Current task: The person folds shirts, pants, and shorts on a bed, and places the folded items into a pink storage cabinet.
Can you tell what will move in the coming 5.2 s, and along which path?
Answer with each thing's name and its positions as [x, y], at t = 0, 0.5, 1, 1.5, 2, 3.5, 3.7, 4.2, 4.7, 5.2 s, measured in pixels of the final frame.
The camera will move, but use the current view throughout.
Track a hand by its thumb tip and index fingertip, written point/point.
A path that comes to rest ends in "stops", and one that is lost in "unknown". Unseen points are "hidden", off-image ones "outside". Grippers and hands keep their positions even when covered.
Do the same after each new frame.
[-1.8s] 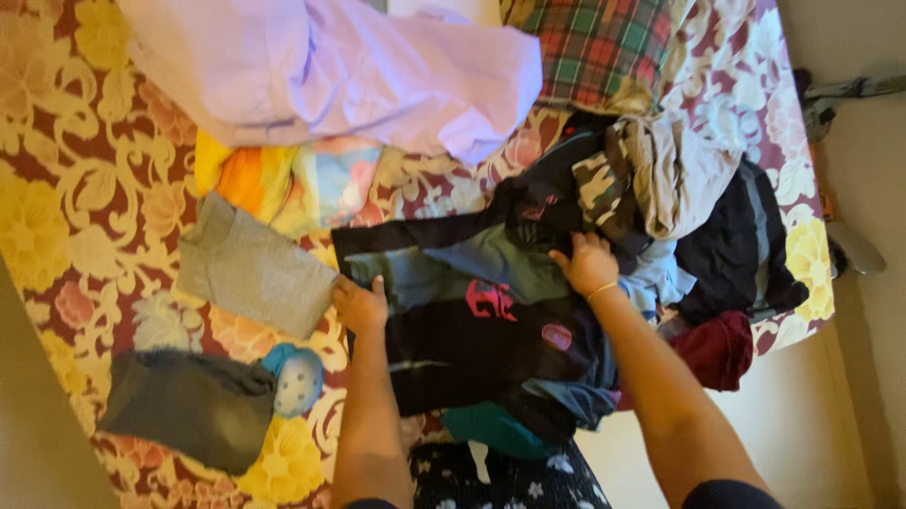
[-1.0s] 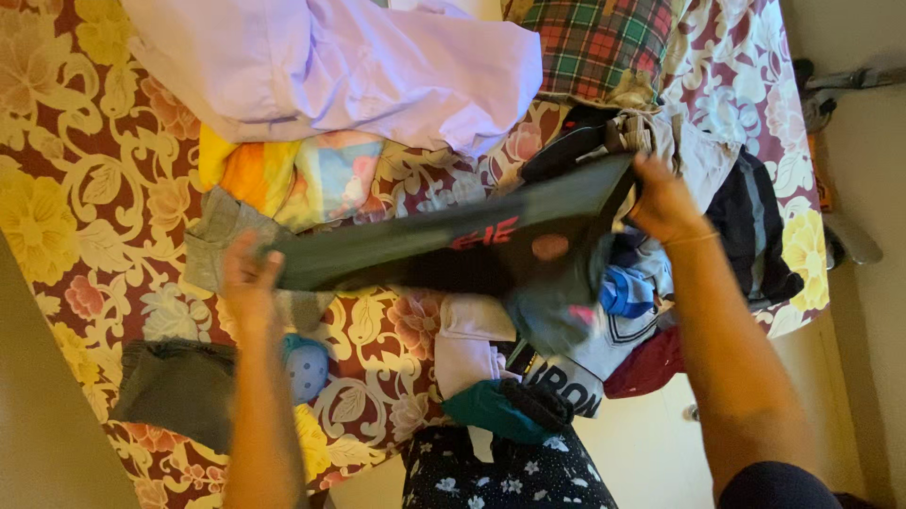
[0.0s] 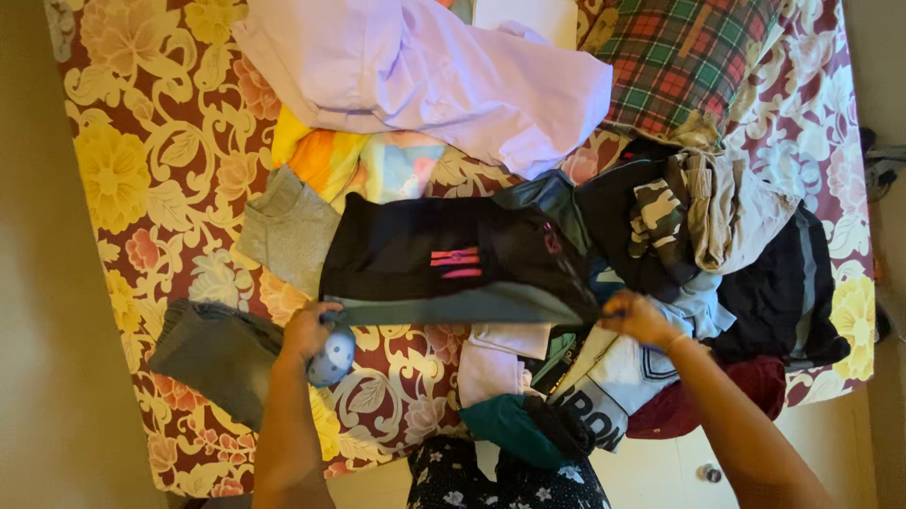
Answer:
black and grey T-shirt with pink logo: [456, 262] [462, 256] [458, 268] [457, 278] [449, 281] [531, 287] [494, 276] [399, 296] [275, 236] [307, 251]
left hand: [332, 323]/[338, 306] [359, 228]/[352, 192] [342, 241]/[347, 230] [337, 296]/[327, 281] [340, 284]/[322, 284] [535, 335]/[541, 325] [520, 363]/[528, 346] [359, 295]/[360, 294] [269, 268]/[263, 265] [342, 288]/[315, 281]
right hand: [600, 322]/[606, 313] [554, 225]/[571, 200] [567, 199]/[569, 200] [582, 273]/[580, 259] [502, 305]/[503, 273] [539, 259]/[515, 258] [524, 258]/[508, 242] [432, 249]/[405, 251] [374, 254]/[378, 212] [552, 296]/[553, 274]

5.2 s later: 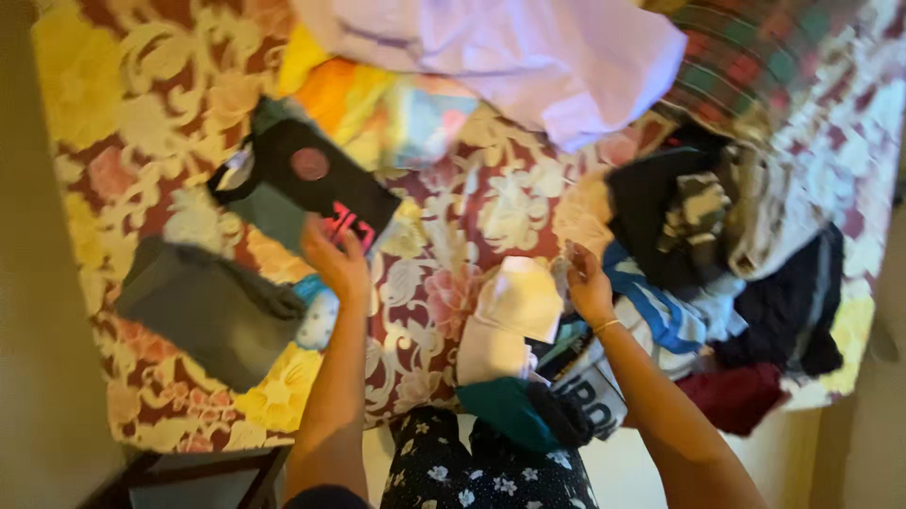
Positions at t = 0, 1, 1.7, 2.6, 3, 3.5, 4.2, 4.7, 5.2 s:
small white folded cloth: [521, 297] [569, 222] [549, 251] [467, 241] [467, 241] hidden hidden hidden hidden
small white folded cloth: [491, 353] [491, 353] [491, 353] [492, 312] [496, 259] [431, 232] stops
grey V-neck BRONX shirt: [602, 379] [602, 379] [602, 379] [602, 379] [602, 379] [602, 379] [629, 382] [711, 196] [671, 175]
maroon buttoned garment: [736, 396] [736, 396] [736, 396] [736, 396] [736, 396] [736, 396] [716, 387] [778, 187] [735, 183]
yellow T-shirt with tower print: hidden hidden hidden hidden hidden hidden hidden [624, 97] [608, 180]
stack of navy patterned and teal clothes: hidden hidden hidden hidden hidden hidden hidden [596, 272] [536, 219]
left hand: [351, 234]/[323, 222] [567, 270]/[568, 229] [532, 237]/[517, 210] [485, 329]/[477, 312] [494, 260]/[492, 240] [406, 236]/[381, 232] [627, 349]/[608, 320] [595, 223]/[580, 172] [609, 261]/[634, 236]
right hand: [571, 268]/[575, 246] [616, 238]/[580, 226] [551, 251]/[543, 227] [507, 305]/[506, 287] [548, 236]/[545, 220] [693, 303]/[701, 295] [681, 371]/[673, 372] [713, 244]/[794, 215] [664, 260]/[696, 223]

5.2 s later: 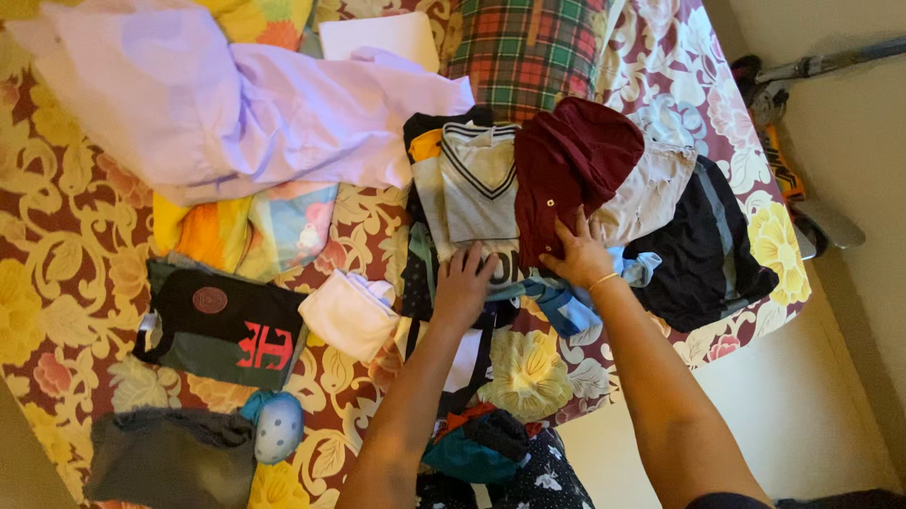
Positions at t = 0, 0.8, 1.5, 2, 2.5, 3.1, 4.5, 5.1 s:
grey V-neck BRONX shirt: [481, 198] outside outside [344, 505] [103, 377] [184, 356] [153, 392] [153, 392]
maroon buttoned garment: [571, 170] [561, 195] stops
yellow T-shirt with tower print: [426, 144] [426, 144] [426, 144] [426, 144] [426, 144] [426, 144] [449, 221] [418, 258]
left hand: [484, 284]/[492, 255] outside/[475, 498] outside/[239, 471] [326, 460]/[326, 427] [89, 402]/[88, 384] [216, 378]/[176, 394] [438, 309]/[430, 296] [344, 278]/[401, 256]
right hand: [543, 260]/[555, 217] [522, 329]/[484, 319] [400, 443]/[356, 452] [397, 398]/[371, 401] [382, 405]/[376, 391] [429, 356]/[433, 337] [492, 276]/[487, 278] [467, 285]/[448, 274]

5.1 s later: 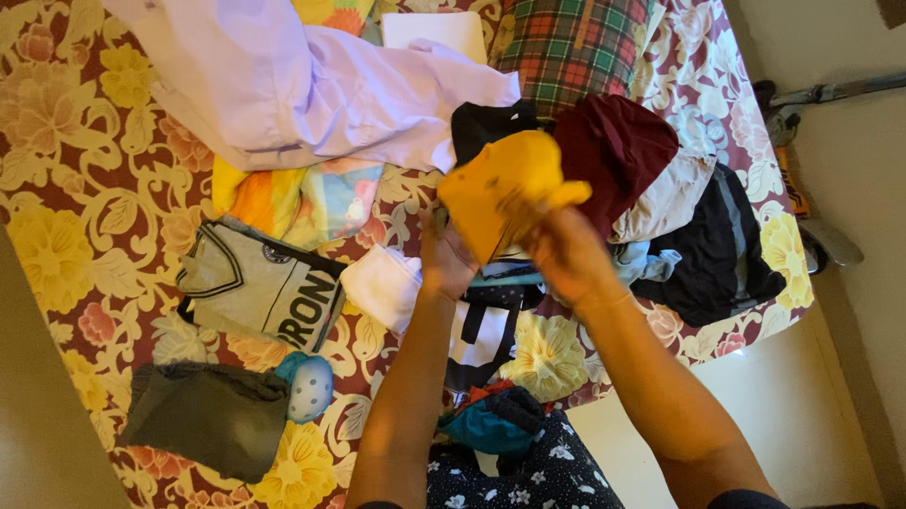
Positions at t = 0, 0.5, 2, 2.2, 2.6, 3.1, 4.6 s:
yellow T-shirt with tower print: [503, 191] [295, 284] [253, 348] stops
black T-shirt with orange and blue print: [488, 127] [488, 127] [518, 222] [543, 264] [511, 266] [514, 222] outside
left hand: [425, 214]/[472, 202] [272, 277]/[264, 258] [417, 272]/[432, 258] [451, 267]/[485, 253] [485, 400]/[518, 368] outside unknown
right hand: [549, 211]/[531, 202] [385, 326]/[382, 312] [590, 220]/[577, 188] [668, 267]/[635, 227] [692, 316]/[631, 303] [804, 442]/[781, 408] unknown

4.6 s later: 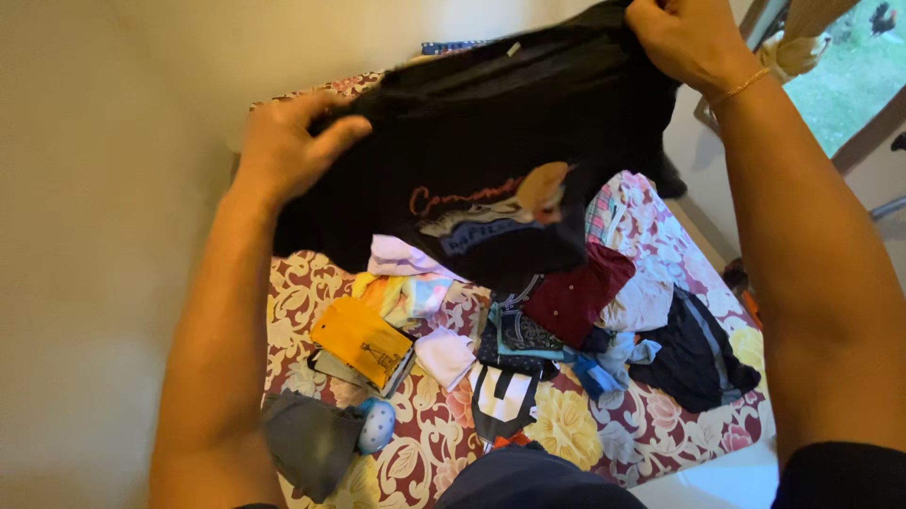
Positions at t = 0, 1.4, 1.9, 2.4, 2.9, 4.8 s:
black T-shirt with orange and blue print: [474, 163] [469, 223] [454, 250] [503, 243] [509, 200] [485, 349]
left hand: [368, 130]/[349, 103] [331, 216]/[324, 196] [430, 190]/[425, 177] [413, 307]/[420, 299] [460, 253]/[456, 255] [314, 474]/[321, 460]
right hand: [638, 7]/[648, 27] [577, 91]/[582, 83] [453, 180]/[444, 178] [513, 110]/[488, 126] [512, 113]/[481, 132] [642, 341]/[626, 329]

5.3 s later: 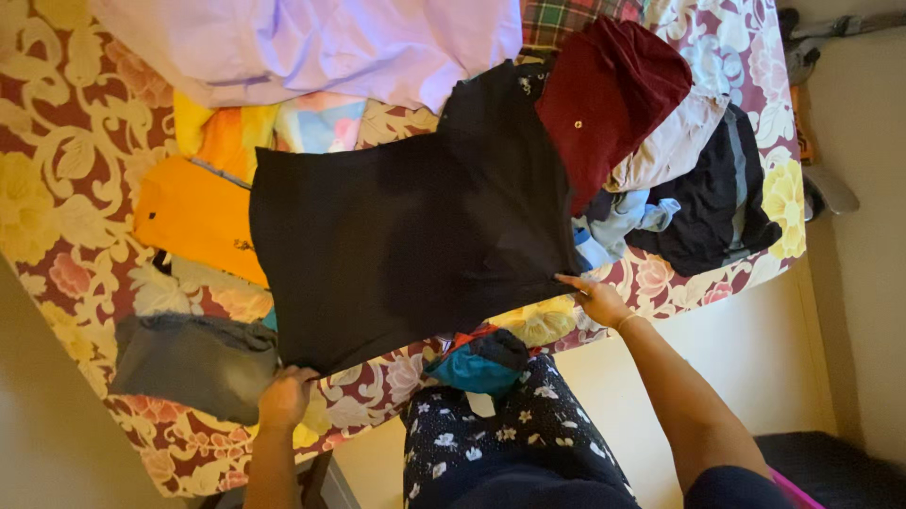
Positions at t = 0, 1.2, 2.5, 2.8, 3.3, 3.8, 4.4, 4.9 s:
black T-shirt with orange and blue print: [418, 233] [409, 228] [400, 264] [401, 263] [465, 238] [496, 244] [479, 244] [279, 254]
left hand: [308, 380]/[314, 373] [284, 250]/[282, 235] [296, 296]/[254, 303] [295, 304]/[266, 307] [461, 274]/[444, 240] [434, 256]/[413, 245] [495, 324]/[484, 289] [256, 264]/[251, 254]
right hand: [573, 296]/[557, 274] [548, 192]/[548, 181] [497, 249]/[493, 217] [479, 254]/[476, 219] [536, 211]/[517, 204] [557, 230]/[563, 217] [495, 204]/[476, 191] [297, 226]/[289, 207]

